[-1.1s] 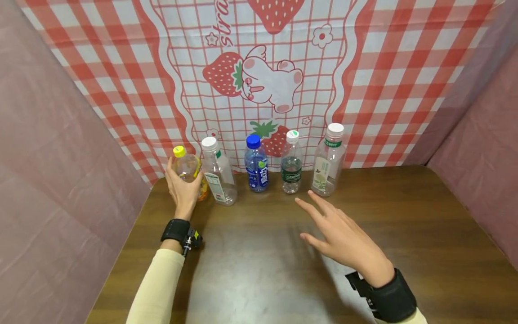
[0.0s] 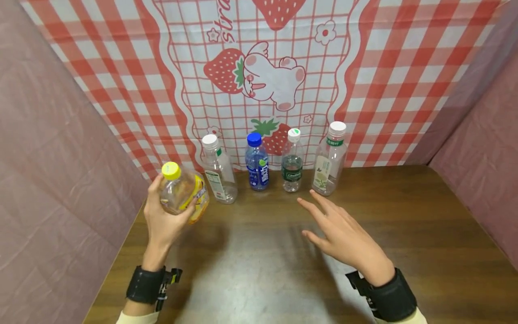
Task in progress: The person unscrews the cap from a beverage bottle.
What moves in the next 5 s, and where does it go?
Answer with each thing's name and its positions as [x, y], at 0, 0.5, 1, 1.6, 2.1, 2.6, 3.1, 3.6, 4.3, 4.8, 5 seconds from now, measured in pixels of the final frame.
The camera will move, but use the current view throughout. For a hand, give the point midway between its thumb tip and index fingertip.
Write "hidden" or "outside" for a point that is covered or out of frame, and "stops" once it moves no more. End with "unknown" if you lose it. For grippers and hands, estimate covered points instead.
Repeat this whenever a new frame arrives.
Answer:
clear bottle with yellow label: [183, 194] [265, 218] [277, 223] stops
yellow bottle cap: [171, 170] [282, 202] [303, 209] [308, 217] [313, 214] [309, 216] stops
left hand: [187, 187] [269, 218] [283, 221] [290, 225] stops
right hand: [305, 216] [309, 211] [321, 199] [321, 216] [317, 218] [313, 221] [318, 216] [319, 219] [311, 215] [311, 210] [319, 216]

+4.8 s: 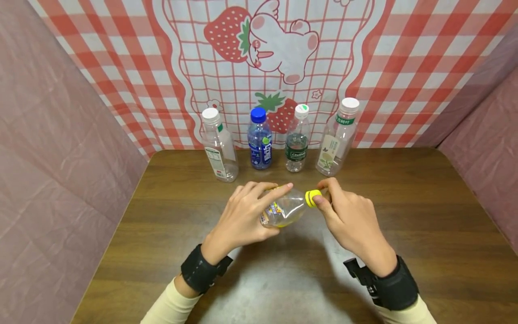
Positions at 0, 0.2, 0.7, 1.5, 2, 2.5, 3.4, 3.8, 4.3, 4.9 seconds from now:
right hand: [320, 195] [327, 202] [326, 204] [316, 201] [325, 203] [325, 205] [325, 200] [330, 206] [325, 206] [322, 198]

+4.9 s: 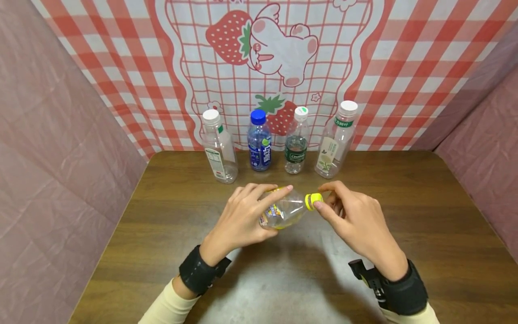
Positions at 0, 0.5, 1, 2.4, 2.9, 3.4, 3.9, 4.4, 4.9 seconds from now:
yellow bottle cap: [316, 201] [314, 203] [315, 200] [316, 200] [315, 200] [317, 202] [317, 201] [318, 203] [350, 203]
right hand: [321, 198] [327, 206] [320, 203] [320, 204] [316, 201] [325, 199] [318, 203] [317, 205] [348, 206]

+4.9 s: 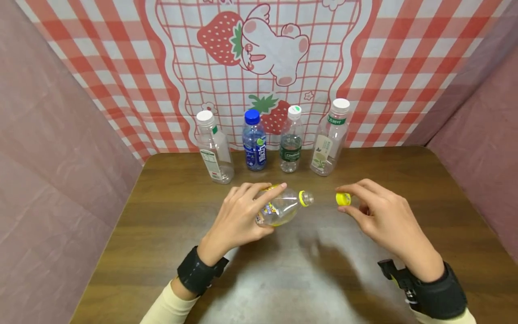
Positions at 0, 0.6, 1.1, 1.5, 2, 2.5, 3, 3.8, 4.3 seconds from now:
clear bottle with yellow label: [276, 206] [278, 208] [277, 208] [277, 208] [272, 204] [265, 201] [263, 198] [167, 163] [177, 154]
yellow bottle cap: [343, 199] [410, 193] [411, 205] stops
left hand: [285, 207] [286, 209] [285, 209] [284, 208] [281, 206] [274, 200] [270, 197] [167, 156] [178, 144]
right hand: [342, 202] [409, 194] [411, 202] [409, 205] [380, 185] [323, 171] [309, 191] stops

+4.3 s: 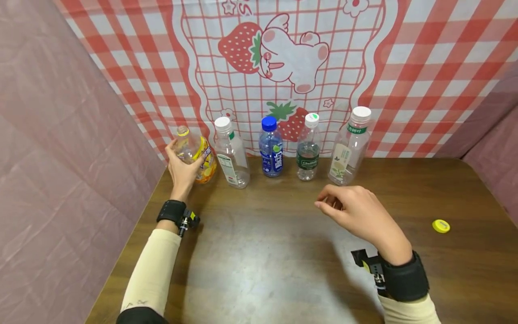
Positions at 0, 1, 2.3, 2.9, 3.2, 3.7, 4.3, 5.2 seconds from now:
clear square bottle with green and white label: [231, 156] [231, 156] [233, 153] [242, 177] [258, 201] [290, 214] [284, 204] [292, 219]
white bottle cap: [223, 123] [223, 123] [224, 122] [238, 144] [268, 177] [317, 208] [326, 198] [326, 206]
left hand: [197, 148] [184, 152] [240, 142] [251, 167] [271, 196] [304, 213] [306, 203] [310, 220]
right hand: [321, 204] [319, 204] [321, 204] [322, 205] [321, 206] [334, 196] [331, 203] [328, 211]

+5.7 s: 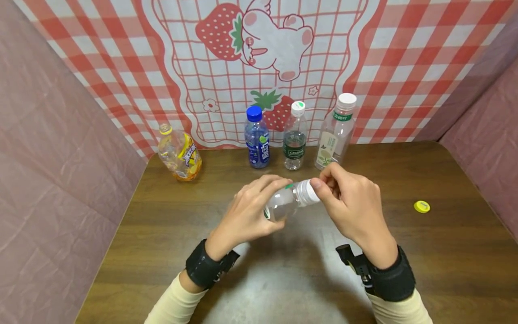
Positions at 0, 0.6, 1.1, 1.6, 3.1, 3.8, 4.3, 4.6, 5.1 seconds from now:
right hand: [321, 184] [314, 188] [309, 187] [312, 181] [309, 188] [320, 192] [313, 191] [310, 188] [313, 178]

